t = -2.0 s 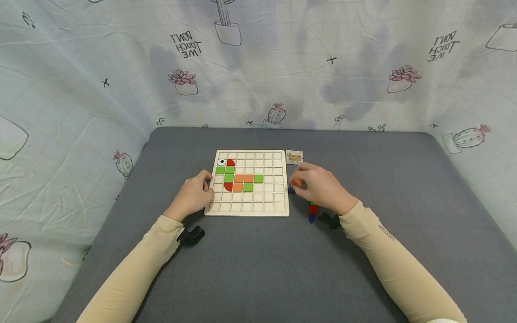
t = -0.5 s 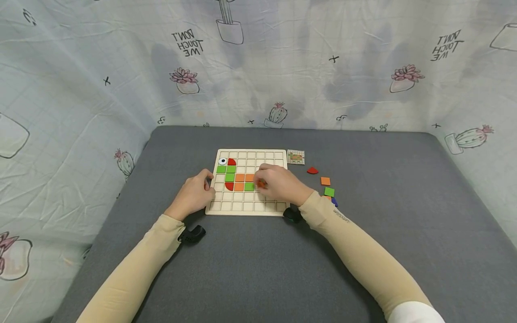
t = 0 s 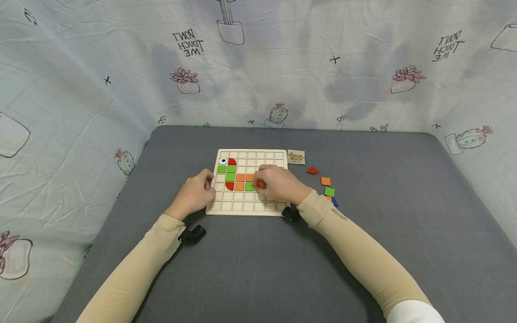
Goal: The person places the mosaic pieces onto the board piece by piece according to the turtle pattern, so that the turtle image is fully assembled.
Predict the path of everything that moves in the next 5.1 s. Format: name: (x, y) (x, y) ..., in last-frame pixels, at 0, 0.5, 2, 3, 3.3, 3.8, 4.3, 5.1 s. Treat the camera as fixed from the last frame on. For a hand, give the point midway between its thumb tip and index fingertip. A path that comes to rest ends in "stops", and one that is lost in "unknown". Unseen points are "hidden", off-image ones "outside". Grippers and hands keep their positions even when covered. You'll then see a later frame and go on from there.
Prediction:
right hand: (255, 190) (256, 191) (299, 188) (322, 184) (321, 183) (318, 185) (318, 188) (313, 186)

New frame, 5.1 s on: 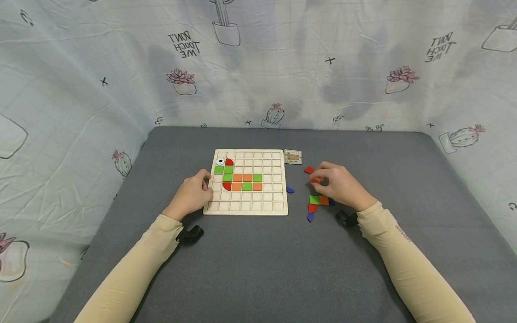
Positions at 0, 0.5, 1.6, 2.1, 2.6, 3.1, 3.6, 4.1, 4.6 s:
orange square tile: (317, 180) (305, 176) (273, 173) (269, 173) (268, 175) stops
right hand: (310, 185) (298, 182) (265, 178) (260, 179) (261, 180) (262, 180) (280, 182) (298, 184) (306, 180)

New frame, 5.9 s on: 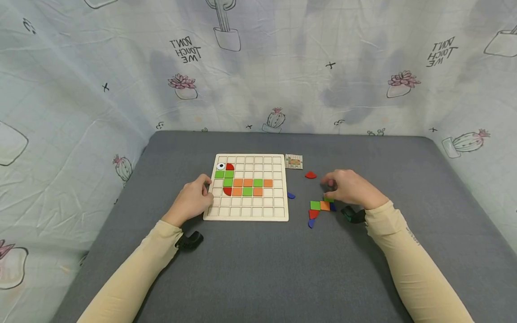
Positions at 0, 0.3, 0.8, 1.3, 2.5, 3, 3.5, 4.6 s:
green square tile: (328, 196) (327, 196) (326, 194) (328, 192) (302, 190) (275, 191) (269, 190) (268, 192)
right hand: (322, 192) (322, 194) (322, 193) (322, 197) (296, 195) (272, 195) (264, 194) (267, 192)

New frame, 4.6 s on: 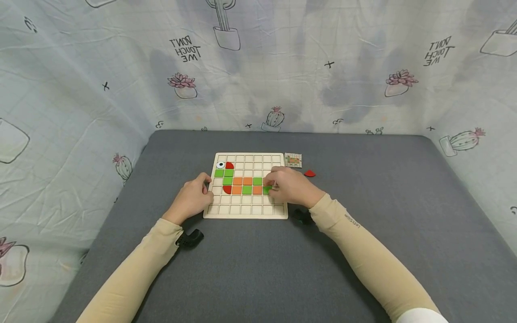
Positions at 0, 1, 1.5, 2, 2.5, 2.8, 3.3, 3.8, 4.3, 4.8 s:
green square tile: (314, 203) (314, 203) (314, 203) (313, 202) (313, 201) (314, 198) (315, 199) (312, 196) (299, 192) (281, 185)
right hand: (266, 190) (305, 194) (307, 202) (307, 204) (309, 202) (309, 201) (310, 203) (307, 201) (293, 196) (274, 189)

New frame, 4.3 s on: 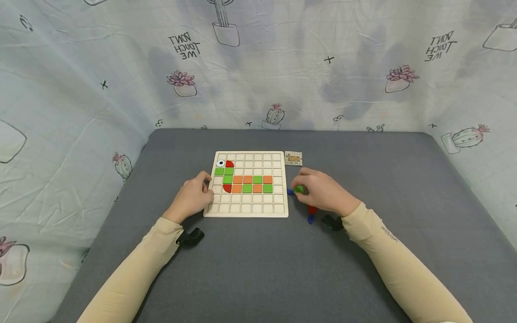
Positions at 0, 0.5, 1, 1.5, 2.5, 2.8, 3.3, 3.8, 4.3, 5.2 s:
green square tile: (300, 189) (281, 182) (261, 175) (251, 170) stops
right hand: (293, 194) (275, 187) (256, 178) (245, 173) (244, 174) (245, 174) (253, 174) (270, 182) (286, 191) (311, 195)

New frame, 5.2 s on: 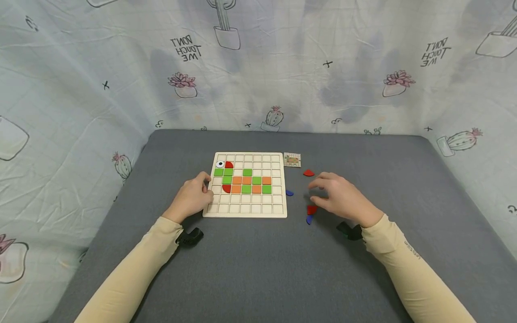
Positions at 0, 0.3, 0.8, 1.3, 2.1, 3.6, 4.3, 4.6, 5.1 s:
orange square tile: hidden hidden (323, 203) (322, 202) (318, 193) (272, 175) (260, 167) stops
right hand: (309, 196) (312, 198) (316, 205) (318, 207) (314, 200) (265, 180) (253, 174) stops

